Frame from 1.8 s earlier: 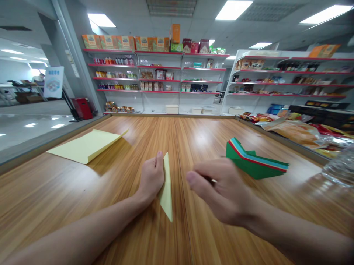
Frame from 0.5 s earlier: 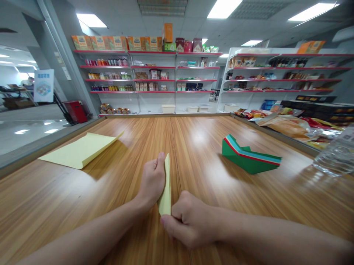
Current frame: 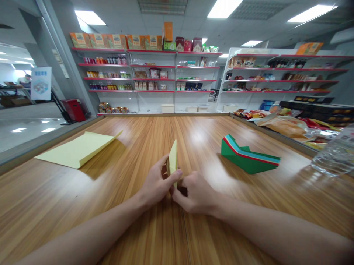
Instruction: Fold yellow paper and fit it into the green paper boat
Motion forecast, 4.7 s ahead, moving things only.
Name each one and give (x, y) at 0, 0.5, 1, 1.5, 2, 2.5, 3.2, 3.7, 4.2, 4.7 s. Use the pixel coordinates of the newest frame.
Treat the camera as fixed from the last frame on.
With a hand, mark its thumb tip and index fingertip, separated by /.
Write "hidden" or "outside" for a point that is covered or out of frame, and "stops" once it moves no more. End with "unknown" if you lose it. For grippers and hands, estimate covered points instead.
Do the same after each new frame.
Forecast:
folded yellow paper: (173, 160) (177, 166) (177, 170) (179, 176) (178, 173) (177, 173) (175, 174) (174, 169) (173, 163) (171, 160)
left hand: (183, 171)/(180, 157) (185, 177)/(181, 154) (184, 179)/(182, 159) (183, 185)/(184, 164) (184, 181)/(185, 163) (185, 181)/(181, 157) (174, 164)/(172, 167) (173, 162)/(173, 170) (169, 160)/(170, 169) (167, 158)/(170, 164)
right hand: (174, 188)/(180, 197) (177, 168)/(176, 160) (186, 154)/(190, 171) (191, 152)/(195, 172) (184, 161)/(190, 184) (182, 164)/(190, 184) (179, 167)/(186, 183) (177, 171)/(186, 190) (173, 180)/(182, 196) (176, 174)/(185, 193)

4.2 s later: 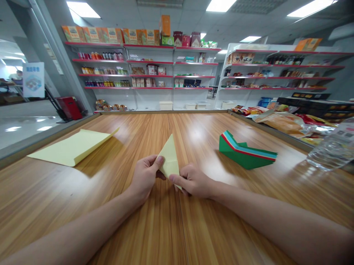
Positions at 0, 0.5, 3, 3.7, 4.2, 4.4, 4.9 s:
left hand: (166, 157)/(167, 165) (164, 155)/(167, 161) (176, 167)/(177, 158) (174, 168)/(176, 156) (168, 166)/(176, 156) (166, 168)/(176, 156) (169, 161)/(176, 151)
right hand: (170, 176)/(180, 192) (173, 170)/(182, 189) (189, 222)/(190, 220) (173, 174)/(165, 160) (179, 166)/(168, 160) (180, 168)/(169, 161) (175, 170)/(173, 149)

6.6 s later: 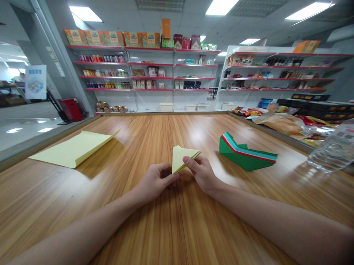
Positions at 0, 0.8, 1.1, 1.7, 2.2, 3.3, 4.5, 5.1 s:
folded yellow paper: (181, 158) (178, 159) (177, 159) (176, 160) (179, 161) (180, 163) (172, 167) (171, 169)
left hand: (182, 176)/(180, 178) (180, 174)/(175, 184) (180, 173)/(177, 185) (182, 174)/(178, 185) (182, 175)/(178, 189) (185, 175)/(183, 189) (171, 160)/(174, 161) (168, 160)/(169, 165)

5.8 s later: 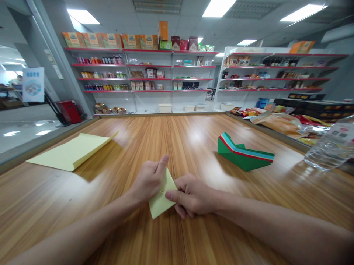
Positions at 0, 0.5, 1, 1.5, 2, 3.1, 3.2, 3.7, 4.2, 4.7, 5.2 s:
folded yellow paper: (163, 194) (161, 201) (161, 205) (169, 165) (168, 171) (172, 173) (170, 173) (173, 177) (173, 170) (172, 166) (169, 166)
left hand: (169, 157)/(157, 179) (170, 161)/(164, 181) (174, 160)/(165, 183) (162, 154)/(166, 163) (169, 162)/(169, 167) (171, 168)/(172, 168) (172, 170)/(172, 170) (180, 181)/(178, 175) (173, 168)/(172, 169) (167, 163)/(167, 171) (163, 158)/(164, 162)
right hand: (166, 195)/(180, 213) (163, 197)/(178, 216) (163, 210)/(178, 229) (175, 167)/(178, 186) (172, 171)/(176, 182) (173, 168)/(176, 176) (173, 169)/(176, 176) (174, 170)/(173, 176) (176, 164)/(174, 166) (179, 162)/(174, 164) (176, 162)/(180, 174)

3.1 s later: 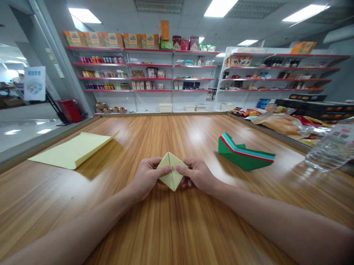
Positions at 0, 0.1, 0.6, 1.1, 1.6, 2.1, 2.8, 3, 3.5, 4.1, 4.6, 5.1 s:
left hand: (172, 167)/(173, 167) (173, 169)/(173, 169) (181, 180)/(180, 174) (174, 167)/(173, 168) (168, 161)/(168, 170) (164, 157)/(165, 161) (169, 164)/(168, 178) (170, 165)/(166, 181) (169, 166)/(171, 182) (168, 164)/(176, 168) (165, 161)/(172, 163) (159, 156)/(168, 160)
right hand: (175, 167)/(178, 175) (174, 168)/(177, 174) (175, 169)/(174, 174) (177, 163)/(175, 165) (180, 161)/(175, 163) (177, 161)/(181, 173) (178, 165)/(186, 179) (178, 165)/(190, 177) (181, 164)/(192, 179) (180, 163)/(187, 178) (181, 164)/(185, 180) (178, 173)/(182, 188)

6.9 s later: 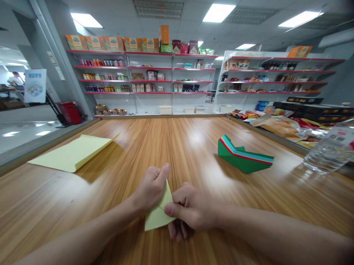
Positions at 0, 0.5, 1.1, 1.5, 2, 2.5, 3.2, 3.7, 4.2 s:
folded yellow paper: (160, 208) (172, 176) (173, 167) (174, 169) (173, 177) (174, 185) (168, 166) (168, 171) (167, 173)
left hand: (171, 165)/(161, 185) (171, 164)/(169, 176) (176, 170)/(172, 187) (173, 166)/(174, 177) (172, 171)/(171, 171) (176, 175)/(172, 167) (170, 164)/(164, 161) (167, 161)/(170, 168) (163, 160)/(168, 169)
right hand: (164, 209)/(178, 233) (176, 168)/(183, 183) (175, 171)/(179, 179) (178, 170)/(182, 180) (176, 171)/(178, 178) (175, 174)/(172, 174) (173, 169)/(173, 177) (172, 172)/(178, 185) (172, 174)/(179, 189)

